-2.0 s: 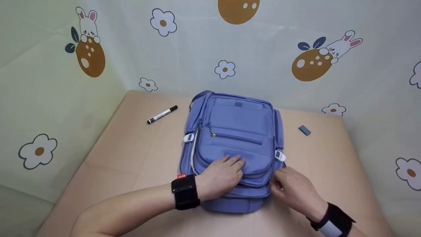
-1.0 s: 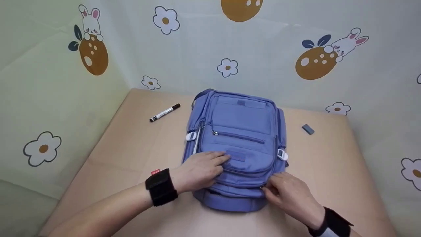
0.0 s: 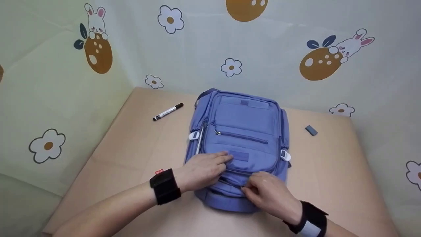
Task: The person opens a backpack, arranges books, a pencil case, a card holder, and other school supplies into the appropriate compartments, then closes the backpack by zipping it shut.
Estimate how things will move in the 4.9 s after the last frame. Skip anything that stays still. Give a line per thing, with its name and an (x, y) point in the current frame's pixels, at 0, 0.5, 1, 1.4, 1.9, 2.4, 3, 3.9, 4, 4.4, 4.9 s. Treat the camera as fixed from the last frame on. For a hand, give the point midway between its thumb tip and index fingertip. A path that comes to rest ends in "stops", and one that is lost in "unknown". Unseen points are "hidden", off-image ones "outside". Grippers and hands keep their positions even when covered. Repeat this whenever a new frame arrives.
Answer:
left hand: (220, 170) (224, 178) (249, 196) (238, 195) (234, 187) (223, 185) (208, 183) (205, 183) (201, 179) (196, 174) (198, 179)
right hand: (243, 193) (256, 186) (263, 187) (260, 186) (258, 185) (259, 183) (253, 186) (234, 185) (235, 185) (235, 185) (226, 185)

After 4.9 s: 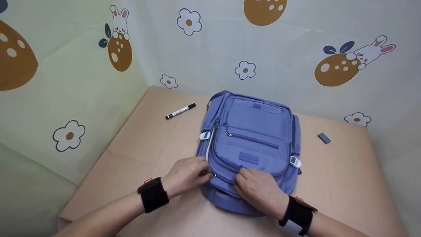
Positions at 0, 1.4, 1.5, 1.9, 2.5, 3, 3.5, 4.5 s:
left hand: (207, 177) (198, 155) (198, 155) (197, 155) (198, 151) (202, 136) (203, 133) (206, 122)
right hand: (235, 185) (236, 183) (235, 183) (219, 173) (215, 169) (216, 170) (214, 168) (202, 164)

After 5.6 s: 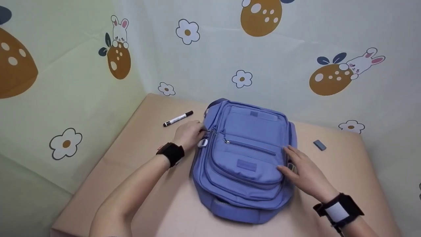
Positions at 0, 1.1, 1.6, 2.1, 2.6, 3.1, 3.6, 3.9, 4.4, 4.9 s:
left hand: (203, 134) (212, 133) (210, 133) (209, 135) (210, 136) (209, 139) (207, 146) (207, 145) (207, 147) (206, 157)
right hand: (278, 159) (277, 161) (277, 161) (242, 160) (219, 169) (219, 168) (222, 168) (234, 172) (235, 176) (235, 176)

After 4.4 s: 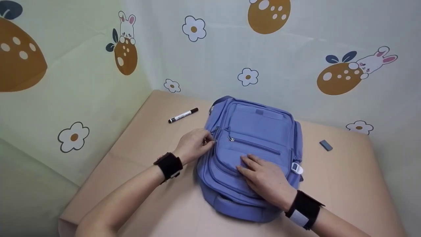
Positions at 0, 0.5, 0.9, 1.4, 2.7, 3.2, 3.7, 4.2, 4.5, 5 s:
left hand: (210, 144) (209, 154) (208, 155) (207, 155) (208, 155) (209, 155) (208, 155) (209, 155) (209, 157) (217, 171)
right hand: (238, 174) (237, 174) (237, 175) (235, 174) (248, 175) (257, 182) stops

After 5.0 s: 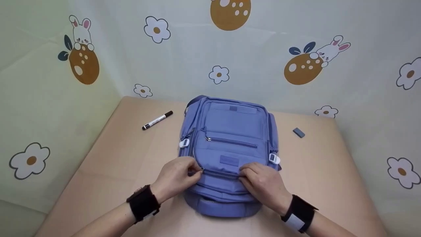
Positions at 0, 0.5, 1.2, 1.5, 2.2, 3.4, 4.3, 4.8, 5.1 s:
left hand: (197, 174) (201, 176) (204, 178) (209, 179) (219, 183) (236, 185) (227, 176) stops
right hand: (238, 177) (245, 177) (255, 177) (255, 176) (254, 176) (262, 167) (263, 167) (246, 187) (244, 187)

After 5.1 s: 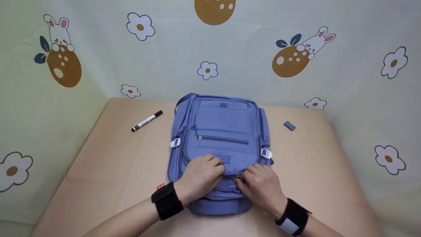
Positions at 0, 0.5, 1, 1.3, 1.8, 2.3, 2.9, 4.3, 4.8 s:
left hand: (220, 175) (220, 175) (221, 173) (234, 175) (229, 172) (229, 173) (230, 173) (236, 155) (238, 144)
right hand: (238, 182) (250, 179) (258, 173) (258, 172) (258, 173) (262, 163) (263, 148) (255, 145) (243, 137)

